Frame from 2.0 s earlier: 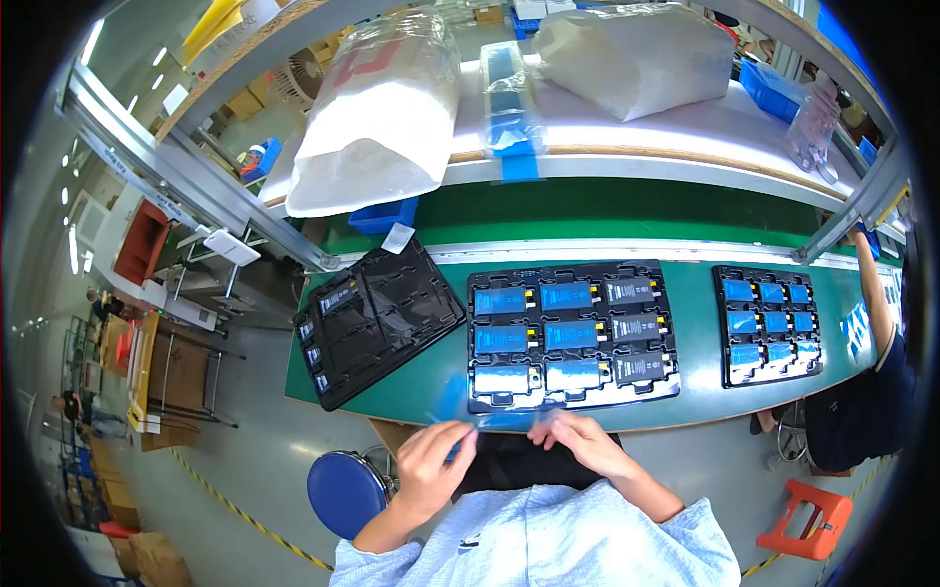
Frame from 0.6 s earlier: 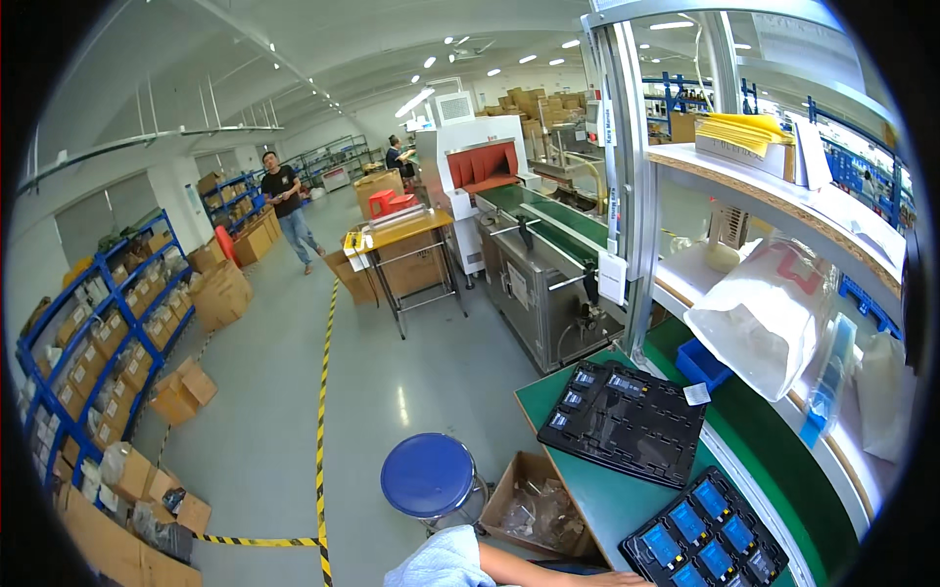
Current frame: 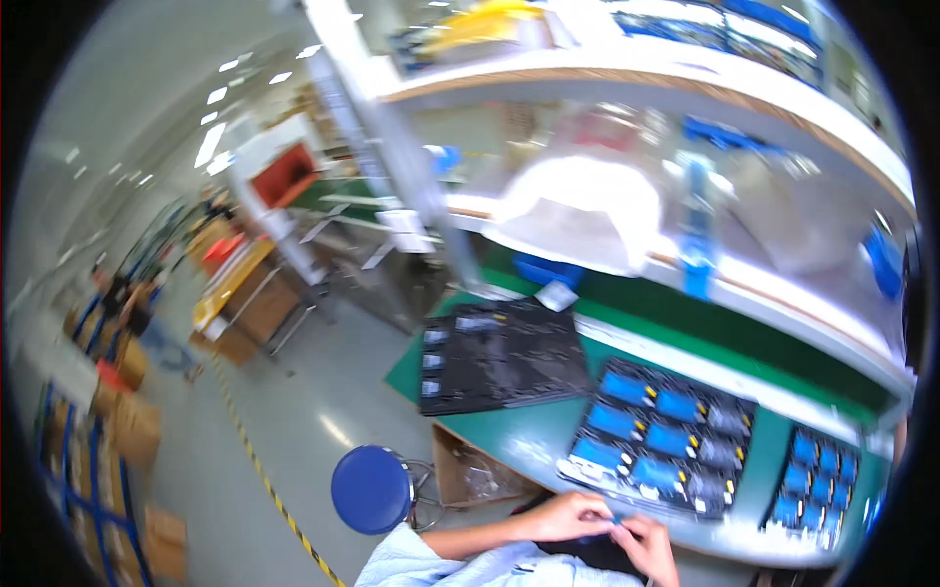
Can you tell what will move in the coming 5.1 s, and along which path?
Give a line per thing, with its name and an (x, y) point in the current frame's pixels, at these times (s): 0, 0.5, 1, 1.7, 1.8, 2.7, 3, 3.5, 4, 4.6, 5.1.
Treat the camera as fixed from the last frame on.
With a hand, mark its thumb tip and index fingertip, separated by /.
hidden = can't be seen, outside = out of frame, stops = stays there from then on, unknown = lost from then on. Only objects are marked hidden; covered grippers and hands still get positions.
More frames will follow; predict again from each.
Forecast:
clear backing strip for blue films: (617, 522) (601, 546) (612, 534) (602, 431) (629, 438) (617, 431) (616, 431) (626, 441) (626, 437) (664, 482) (653, 495)
blue protective film piece: hidden hidden hidden (740, 428) (732, 424) (719, 424) (719, 424) (721, 422) (728, 416) stops
left hand: (607, 529)/(605, 521) (595, 560)/(577, 541) (617, 520)/(620, 526) (603, 387)/(606, 390) (639, 416)/(642, 416) (685, 437)/(691, 426) (686, 436)/(693, 423) (671, 438)/(699, 423) (685, 441)/(708, 426) (659, 482)/(665, 470) (656, 500)/(664, 492)
right hand: (609, 537)/(613, 531) (610, 555)/(602, 544) (636, 541)/(639, 531) (756, 437)/(751, 444) (747, 430)/(742, 435) (731, 430)/(729, 434) (732, 430)/(730, 435) (731, 429)/(729, 434) (722, 435)/(738, 427) (727, 474)/(744, 470) (663, 511)/(666, 505)

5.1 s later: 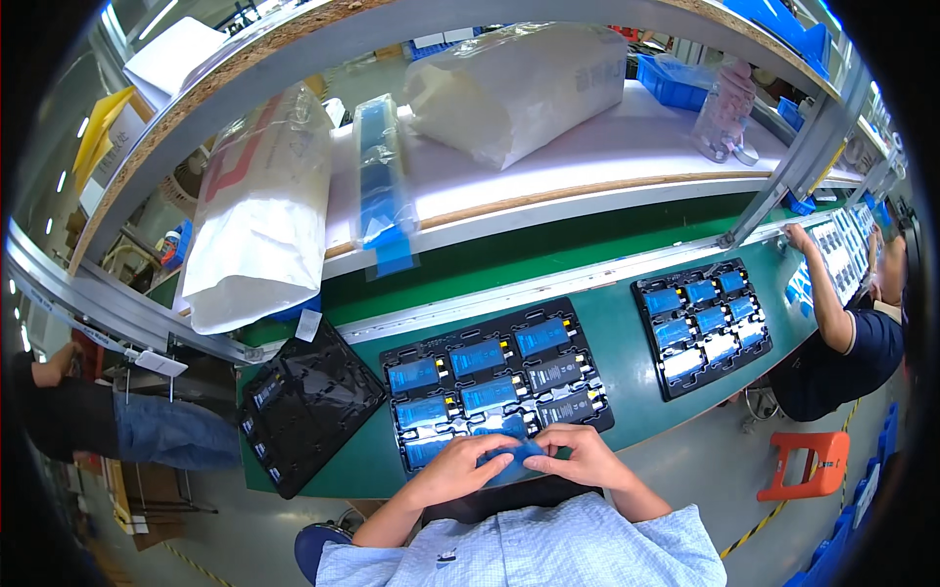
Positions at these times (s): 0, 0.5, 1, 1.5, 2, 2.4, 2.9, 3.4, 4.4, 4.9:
clear backing strip for blue films: (507, 455) (496, 445) (513, 445) (529, 444) (532, 442) (533, 443) (525, 467) (521, 459) (512, 479) (514, 484)
blue protective film piece: hidden (565, 417) (553, 372) stops
blue protective film piece: hidden hidden hidden hidden hidden hidden hidden hidden (564, 461) (576, 415)
left hand: (512, 460)/(517, 445) (480, 429)/(456, 444) (508, 412)/(510, 408) (521, 408)/(523, 388) (520, 411)/(531, 385) (521, 409)/(529, 389) (519, 451)/(517, 446) (520, 466)/(528, 435) (511, 491)/(486, 486) (515, 487)/(513, 472)
right hand: (530, 463)/(531, 452) (590, 409)/(591, 408) (577, 362)/(577, 367) (573, 364)/(574, 368) (572, 365)/(575, 367) (568, 366)/(579, 364) (548, 461)/(543, 440) (533, 463)/(533, 462) (591, 450)/(591, 446) (602, 403)/(602, 408)

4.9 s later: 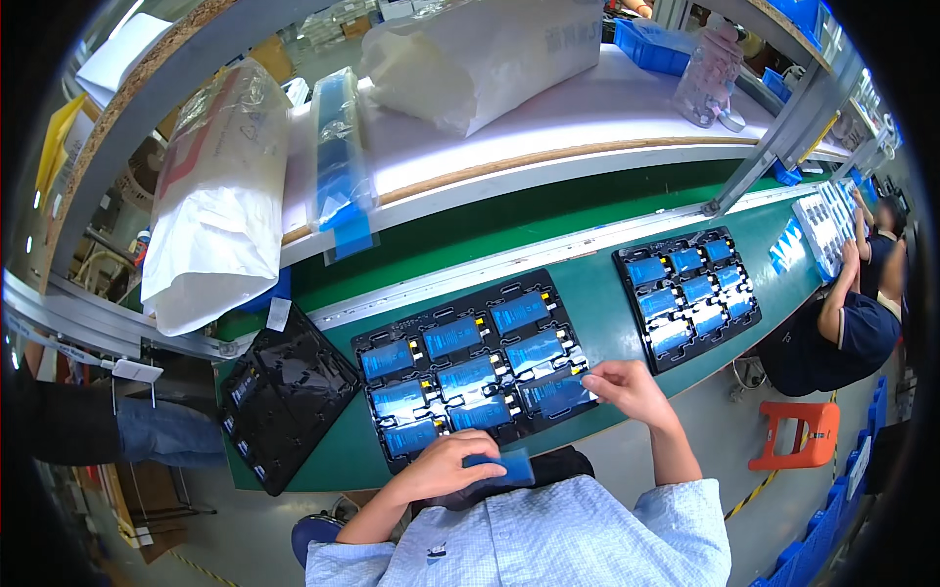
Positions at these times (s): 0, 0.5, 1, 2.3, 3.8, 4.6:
black tray of batteries: (468, 371) (468, 371) (468, 371) (472, 369) (683, 283) (690, 293)
clear backing strip for blue films: (499, 470) (519, 450) (524, 446) (391, 445) (655, 347) (541, 409)
blue protective film piece: (560, 393) (549, 391) (549, 391) (741, 304) stops
left hand: (500, 472)/(497, 457) (517, 453)/(511, 446) (517, 450)/(512, 444) (386, 446)/(380, 448) (656, 339)/(652, 341) (555, 424)/(543, 408)
right hand: (586, 380)/(586, 385) (569, 378)/(572, 380) (568, 378)/(571, 380) (588, 365)/(595, 364) (743, 286)/(739, 298) (568, 416)/(563, 408)

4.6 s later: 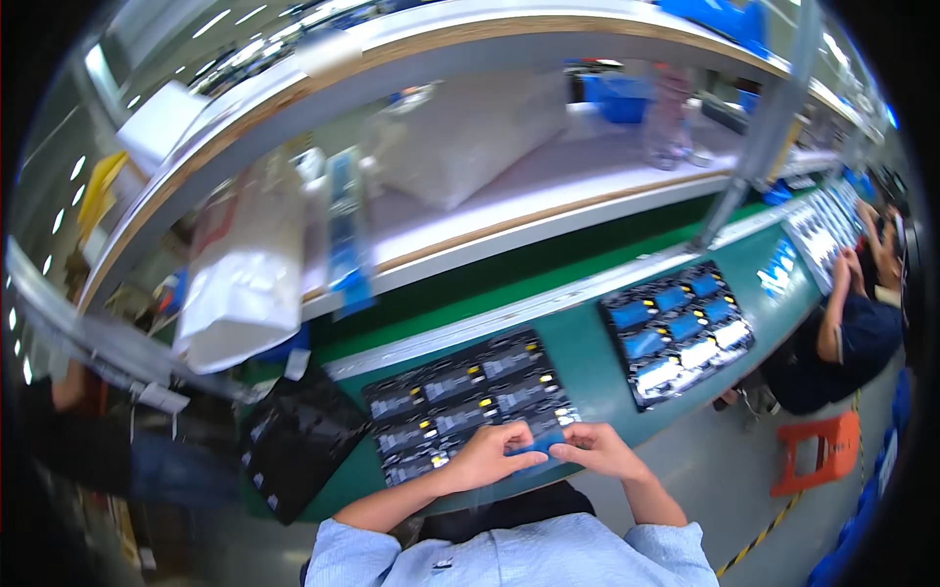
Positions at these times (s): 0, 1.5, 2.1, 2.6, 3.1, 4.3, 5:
clear backing strip for blue films: (529, 448) (443, 468) (434, 457) (427, 448) (417, 442) (418, 443) (471, 503)
blue protective film piece: (545, 443) (525, 353) (520, 351) (516, 360) (510, 365) stops
left hand: (541, 461)/(530, 447) (468, 442)/(461, 425) (485, 402)/(471, 379) (486, 407)/(479, 387) (484, 404)/(477, 386) (484, 410)/(493, 377) (450, 524)/(452, 493)
right hand: (554, 454)/(550, 447) (552, 345)/(556, 356) (544, 338)/(546, 348) (536, 351)/(538, 357) (528, 355)/(533, 356) (526, 361)/(535, 361) (491, 489)/(486, 482)

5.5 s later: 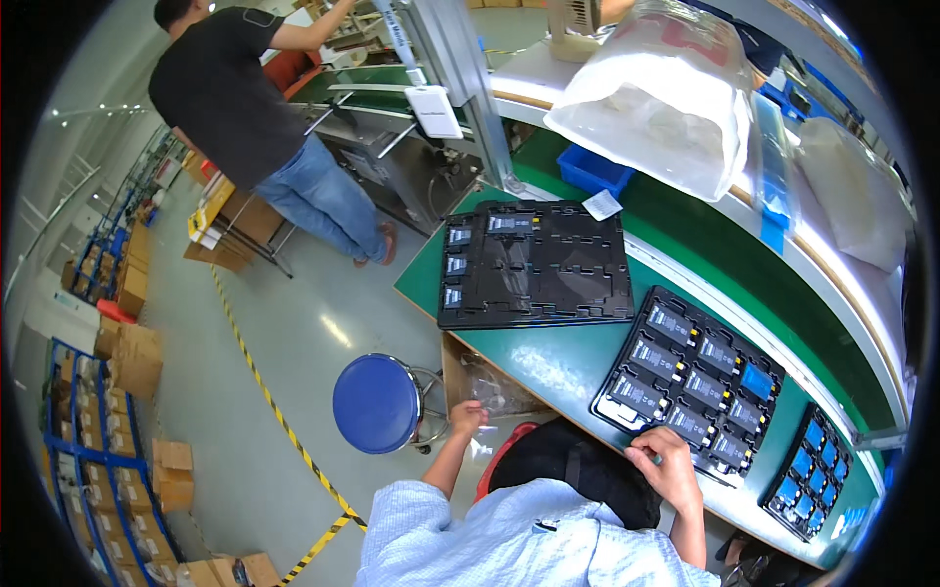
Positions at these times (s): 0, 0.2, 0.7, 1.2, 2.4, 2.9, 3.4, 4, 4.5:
clear backing strip for blue films: (482, 436) (481, 400) hidden hidden hidden hidden hidden hidden hidden
clear backing strip for blue films: hidden hidden hidden hidden (757, 343) (715, 382) (698, 390) (649, 438) (653, 473)
left hand: (483, 412)/(482, 403) (472, 392)/(471, 388) (532, 411)/(526, 414) (748, 285)/(758, 246) (733, 228)/(751, 197) (726, 252)/(753, 224) (728, 410)/(734, 394) (667, 473)/(667, 464) (671, 461)/(665, 469)
right hand: (627, 456)/(634, 450) (640, 451)/(646, 448) (773, 266)/(787, 260) (773, 224)/(775, 213) (724, 457)/(729, 467) (785, 369)/(777, 369) (743, 418)/(736, 413) (679, 483)/(683, 473) (682, 489)/(689, 479)

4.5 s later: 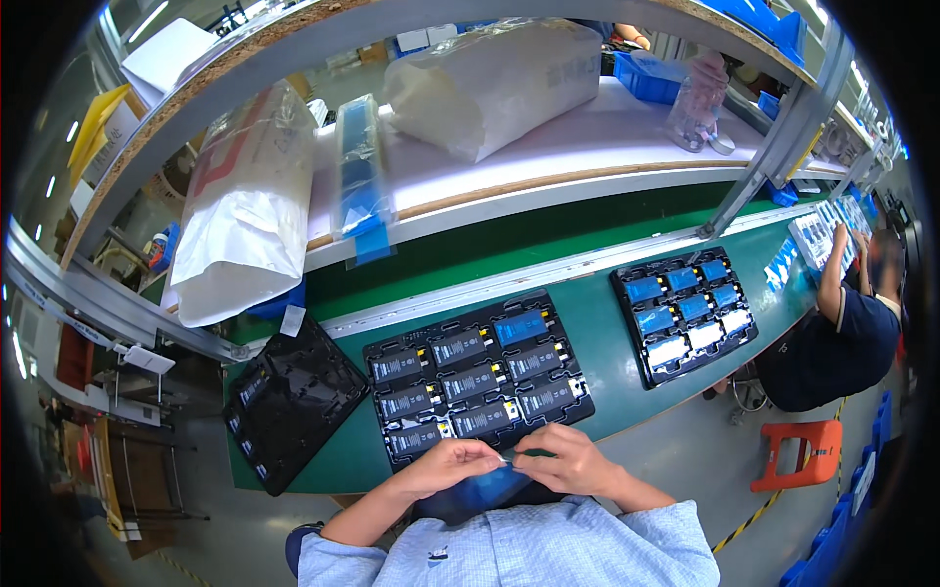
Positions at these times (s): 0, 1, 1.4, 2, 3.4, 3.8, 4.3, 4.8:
clear backing strip for blue films: (485, 481) (431, 442) (430, 440) (430, 436) (486, 457) (486, 456) (491, 484) (515, 466)
blue protective film piece: hidden hidden hidden hidden hidden (515, 447) (554, 398) (548, 402)
left hand: (494, 460)/(504, 463) (496, 408)/(502, 383) (497, 408)/(503, 382) (497, 409)/(514, 374) (482, 451)/(483, 443) (484, 448)/(462, 455) (487, 448)/(478, 463) (517, 436)/(518, 419)
right hand: (526, 471)/(518, 463) (549, 351)/(552, 354) (548, 351)/(552, 355) (545, 353)/(551, 351) (497, 463)/(494, 442) (529, 444)/(529, 436) (578, 390)/(579, 395) (565, 394)/(569, 395)

